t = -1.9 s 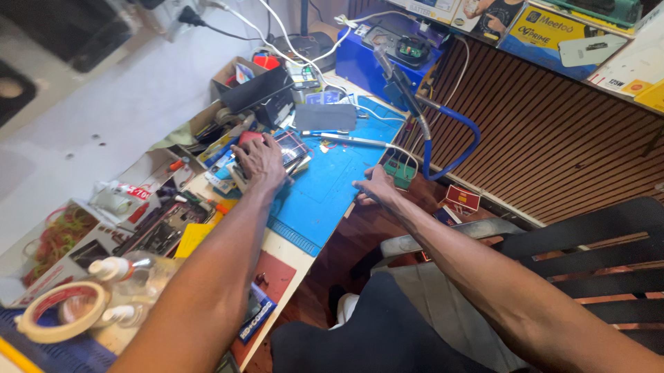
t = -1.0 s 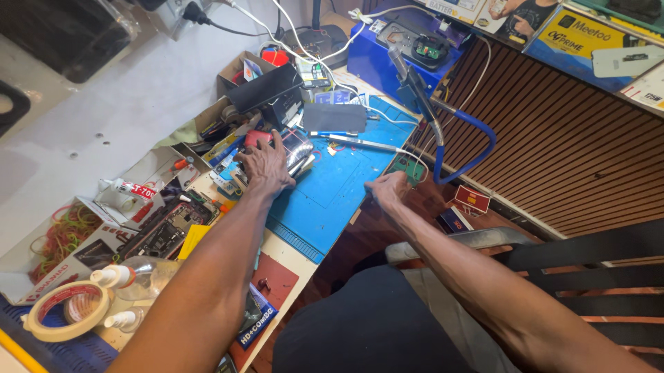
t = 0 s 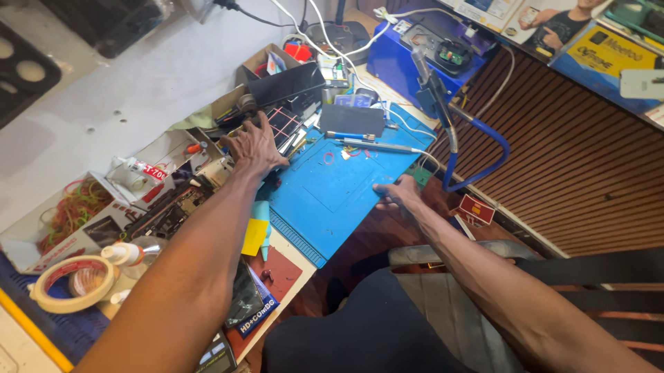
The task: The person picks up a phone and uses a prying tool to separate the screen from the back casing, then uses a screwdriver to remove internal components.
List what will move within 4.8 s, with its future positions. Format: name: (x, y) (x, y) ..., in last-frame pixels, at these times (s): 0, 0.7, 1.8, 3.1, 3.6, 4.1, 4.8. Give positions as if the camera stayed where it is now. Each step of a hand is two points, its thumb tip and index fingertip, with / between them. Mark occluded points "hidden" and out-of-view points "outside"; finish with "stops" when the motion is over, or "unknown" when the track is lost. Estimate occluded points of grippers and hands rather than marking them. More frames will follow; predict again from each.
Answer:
stack of phones and boxes with plaid case: (276, 133) (218, 122) (206, 121) stops
soldering iron: (382, 146) (382, 146) (382, 146) (382, 146) (382, 146) (382, 146) (364, 145)
flat black screen packet: (352, 120) (352, 120) (352, 120) (358, 119) (370, 124) (383, 129) (362, 136)
left hand: (288, 167)/(258, 112) (234, 155)/(197, 99) (277, 109)/(270, 112) (358, 137)/(342, 111) (355, 148)/(348, 114) (356, 137)/(357, 125) (341, 129)/(341, 133)
right hand: (376, 186)/(381, 186) (388, 166)/(406, 185) (354, 136)/(361, 143) (365, 142)/(366, 94) (362, 105)/(369, 86) (387, 90)/(388, 78) (379, 146)/(368, 114)

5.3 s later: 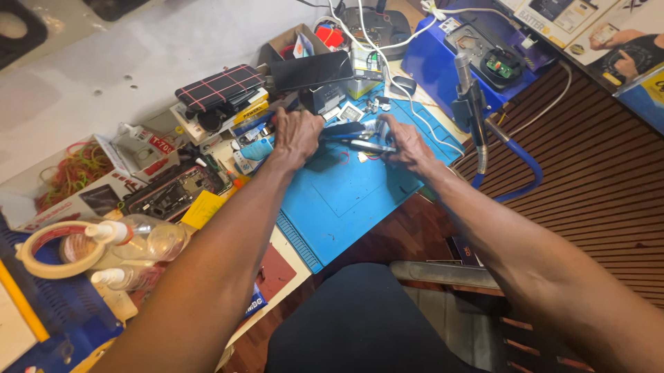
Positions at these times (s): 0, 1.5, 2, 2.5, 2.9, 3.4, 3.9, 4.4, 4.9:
blue silicone repair mat: (348, 184) (348, 184) (348, 184) (348, 184) (359, 185) (350, 167) (367, 183) (377, 176) (382, 175)
soldering iron: (371, 148) (434, 111) (436, 107) (446, 119) (446, 119) hidden hidden hidden hidden
flat black screen packet: (340, 132) (271, 142) stops
blue pen-shaped tool: (372, 133) (372, 133) (361, 131) (350, 129) (348, 144) (344, 172) stops
left hand: (308, 133)/(313, 133) (351, 161)/(356, 145) (318, 129)/(320, 118) (336, 142)/(324, 134) (374, 163)/(362, 153) (379, 189)/(386, 162) (389, 149)/(386, 135) (380, 106)/(376, 96) (382, 109)/(362, 89)
right hand: (384, 159)/(380, 119) (436, 129)/(432, 116) (435, 132)/(432, 117) (435, 150)/(437, 131) (439, 160)/(465, 156) (438, 154)/(443, 151) (429, 168)/(437, 161) (422, 170)/(431, 167) (440, 175)/(449, 167)

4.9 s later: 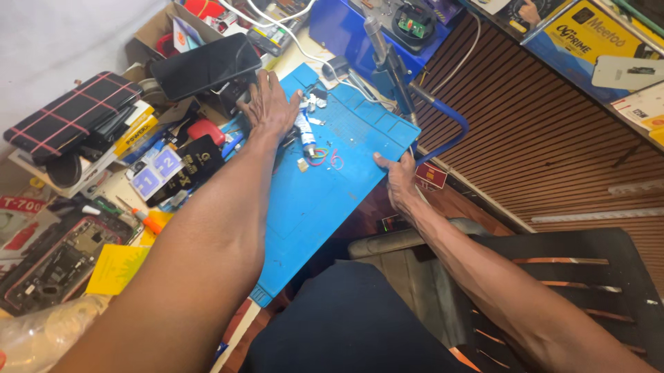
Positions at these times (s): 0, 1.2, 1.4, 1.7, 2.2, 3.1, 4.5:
blue silicone repair mat: (316, 174) (300, 186) (298, 183) (295, 185) (290, 187) (294, 185) (301, 188)
red earbud case: (204, 131) (228, 132) (246, 132) (275, 155) stops
flat black screen packet: (194, 164) (170, 178) (173, 168) stops
blue numbered wipe sachets: (157, 172) (157, 172) (157, 172) (157, 172) (141, 159) hidden (123, 247)
left hand: (299, 96)/(271, 76) (232, 149)/(201, 121) (255, 165)/(233, 139) (259, 184)/(239, 155) (179, 192)/(161, 186) (153, 160)/(136, 139) (187, 214)/(179, 210)
right hand: (375, 156)/(382, 145) (349, 177)/(361, 174) (347, 175)/(360, 174) (347, 178)/(354, 175) (344, 187)/(355, 179) (344, 187)/(351, 183) (353, 191)/(351, 181)

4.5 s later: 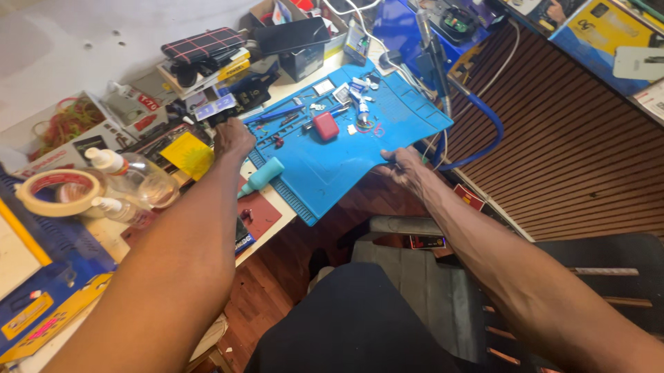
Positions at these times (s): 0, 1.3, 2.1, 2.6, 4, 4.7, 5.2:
teal squeeze bottle: (264, 175) (252, 160) (234, 139) (236, 160) (228, 147) stops
left hand: (251, 134)/(246, 131) (255, 137)/(232, 150) (230, 143)/(222, 131) (238, 164)/(232, 143) (273, 152)/(250, 159) (281, 139)/(264, 153) (272, 139)/(261, 153)
right hand: (383, 152)/(383, 146) (384, 147)/(383, 146) (383, 151)/(381, 152) (383, 151)/(379, 152) (376, 158)/(382, 152) (391, 105)/(388, 87) (362, 65)/(376, 55)

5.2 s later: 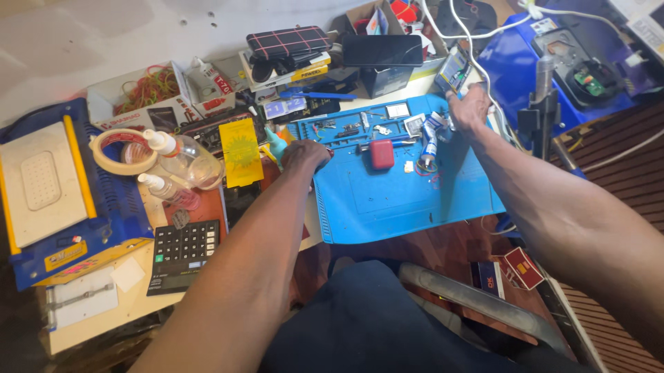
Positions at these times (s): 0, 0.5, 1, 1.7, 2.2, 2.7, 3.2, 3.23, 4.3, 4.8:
blue silicone repair mat: (399, 171) (397, 171) (399, 168) (401, 169) (396, 170) (396, 164) (415, 161) (413, 160) (414, 192) (415, 223)
small clear plastic box: (453, 72) (450, 70) (443, 53) (447, 44) (447, 44) (447, 44) (447, 44) (447, 44) hidden hidden
left hand: (323, 155)/(308, 165) (311, 165)/(311, 168) (316, 160)/(313, 165) (319, 154)/(308, 161) (326, 155)/(308, 160) (325, 148)/(299, 146) (330, 132)/(316, 129) (330, 130)/(317, 127) (332, 139)/(332, 129) (331, 160)/(333, 147)
right hand: (449, 96)/(469, 88) (442, 84)/(457, 88) (445, 58)/(448, 59) (445, 76)/(448, 65) (479, 143)/(488, 134) (474, 132)/(488, 112) (482, 129)/(488, 105) (481, 129)/(488, 104) (483, 178)/(494, 147) (490, 212)/(502, 179)

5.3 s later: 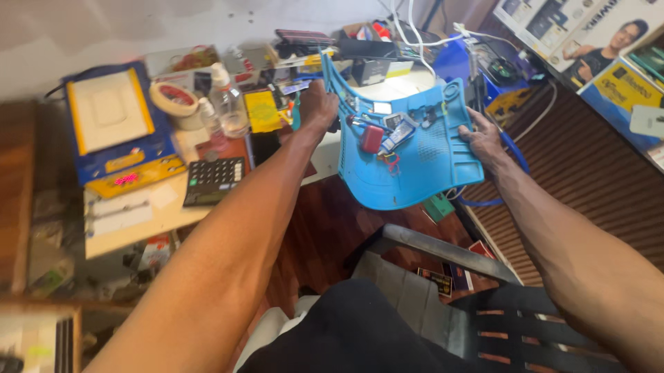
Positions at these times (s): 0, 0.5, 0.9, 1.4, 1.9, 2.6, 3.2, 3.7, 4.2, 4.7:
blue silicone repair mat: (402, 143) (357, 169) (287, 254) outside outside outside outside outside outside outside
left hand: (330, 93)/(325, 89) (247, 137)/(245, 130) (132, 267)/(141, 257) outside outside outside outside outside outside outside
right hand: (459, 128)/(462, 107) (420, 136)/(418, 108) (335, 189)/(324, 163) (199, 300)/(164, 267) outside outside outside outside outside outside

